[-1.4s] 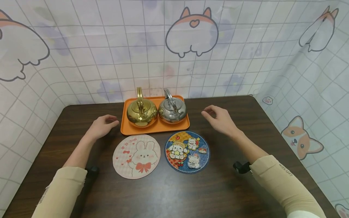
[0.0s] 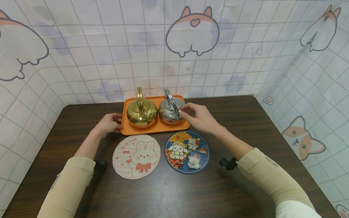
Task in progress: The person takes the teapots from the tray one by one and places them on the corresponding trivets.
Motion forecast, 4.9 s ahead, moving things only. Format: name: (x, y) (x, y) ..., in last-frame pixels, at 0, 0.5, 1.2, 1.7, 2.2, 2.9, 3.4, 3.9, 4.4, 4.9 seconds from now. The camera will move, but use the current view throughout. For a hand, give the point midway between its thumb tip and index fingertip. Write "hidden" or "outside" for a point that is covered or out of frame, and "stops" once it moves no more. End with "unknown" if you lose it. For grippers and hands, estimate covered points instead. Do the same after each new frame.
right hand: (180, 112) (172, 113) (155, 112) (147, 106) (144, 104) (142, 105) (142, 106) (142, 107) stops

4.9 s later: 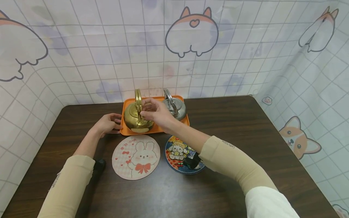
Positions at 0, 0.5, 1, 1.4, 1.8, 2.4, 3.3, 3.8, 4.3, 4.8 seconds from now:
gold teapot: (139, 117) (138, 122) (137, 129) (135, 138) (134, 145) stops
right hand: (142, 109) (140, 115) (140, 123) (138, 131) (137, 140) (137, 145) (164, 114) (175, 102) (175, 98) (171, 99)

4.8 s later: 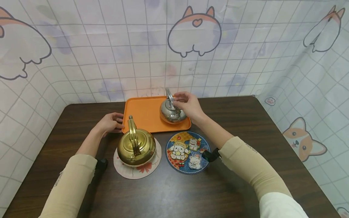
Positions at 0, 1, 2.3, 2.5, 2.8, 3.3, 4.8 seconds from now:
silver teapot: (174, 110) (175, 111) (176, 111) (176, 112) (177, 111) (178, 111) (186, 124)
right hand: (173, 99) (177, 99) (176, 102) (178, 101) (179, 101) (181, 101) (192, 115)

